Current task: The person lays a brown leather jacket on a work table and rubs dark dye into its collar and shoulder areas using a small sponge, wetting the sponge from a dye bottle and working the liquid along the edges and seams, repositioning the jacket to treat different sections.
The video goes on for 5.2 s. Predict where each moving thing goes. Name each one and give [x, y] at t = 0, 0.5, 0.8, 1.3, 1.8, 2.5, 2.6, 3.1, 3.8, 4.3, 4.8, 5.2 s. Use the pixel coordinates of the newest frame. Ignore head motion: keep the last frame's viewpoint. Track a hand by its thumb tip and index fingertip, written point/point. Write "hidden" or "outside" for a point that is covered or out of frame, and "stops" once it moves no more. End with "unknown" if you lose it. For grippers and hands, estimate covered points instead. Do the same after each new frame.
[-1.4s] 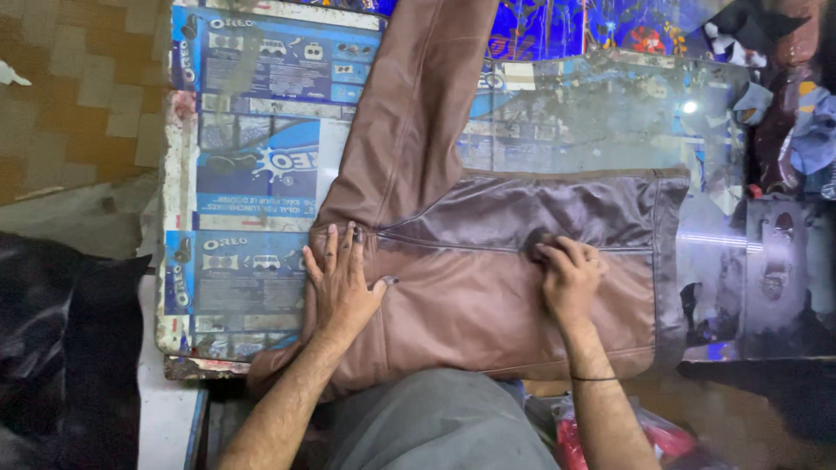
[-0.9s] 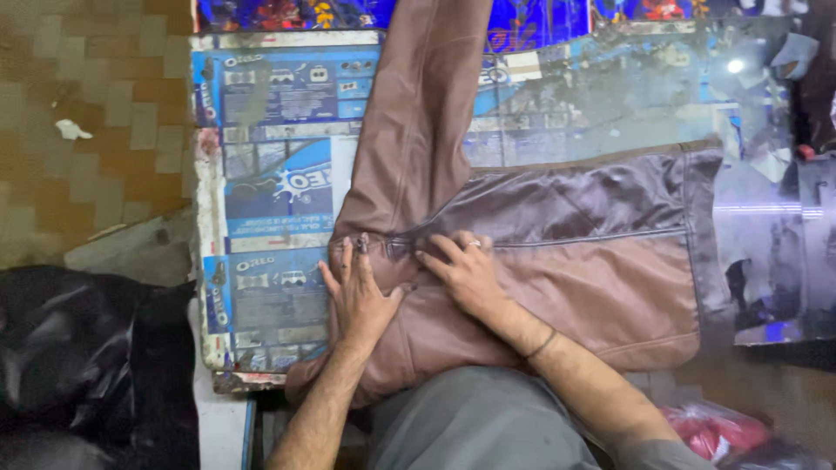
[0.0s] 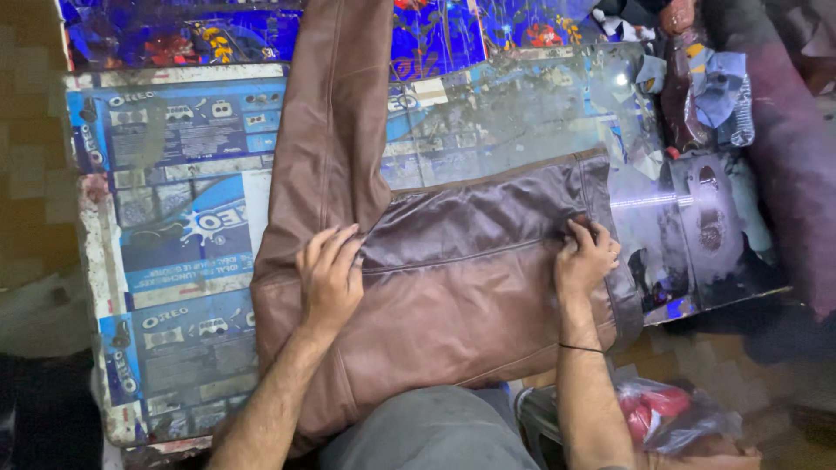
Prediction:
small dark sponge: [577, 226] [525, 177] [474, 192] [423, 180] [418, 180] [347, 262] [383, 263] [384, 271] [416, 245] [408, 195] [469, 226] [405, 247]
left hand: [359, 261]/[361, 240] [367, 192]/[369, 176] [365, 191]/[368, 174] [367, 193]/[370, 181] [367, 191]/[371, 180] [347, 182]/[354, 162] [348, 186]/[357, 166] stops
right hand: [555, 236]/[554, 220] [542, 190]/[528, 175] [501, 205]/[488, 193] [427, 213]/[409, 199] [414, 214]/[398, 197] [372, 288]/[347, 273] [402, 288]/[381, 270] [404, 288]/[391, 272] [446, 245]/[425, 235] [412, 233]/[393, 220] [462, 250]/[447, 236] [425, 266]/[406, 253]

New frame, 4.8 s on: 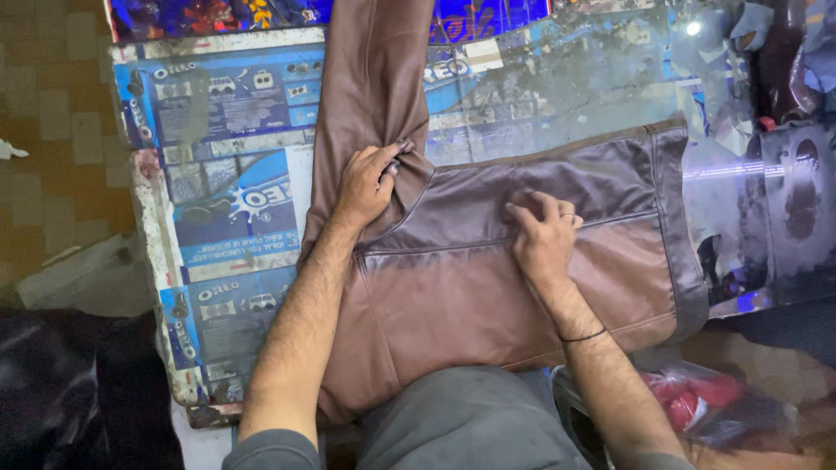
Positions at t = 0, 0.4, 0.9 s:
small dark sponge: [520, 204] [450, 225] [430, 201]
right hand: [511, 230]/[495, 215] [470, 245]/[451, 232] [433, 237]/[411, 222]

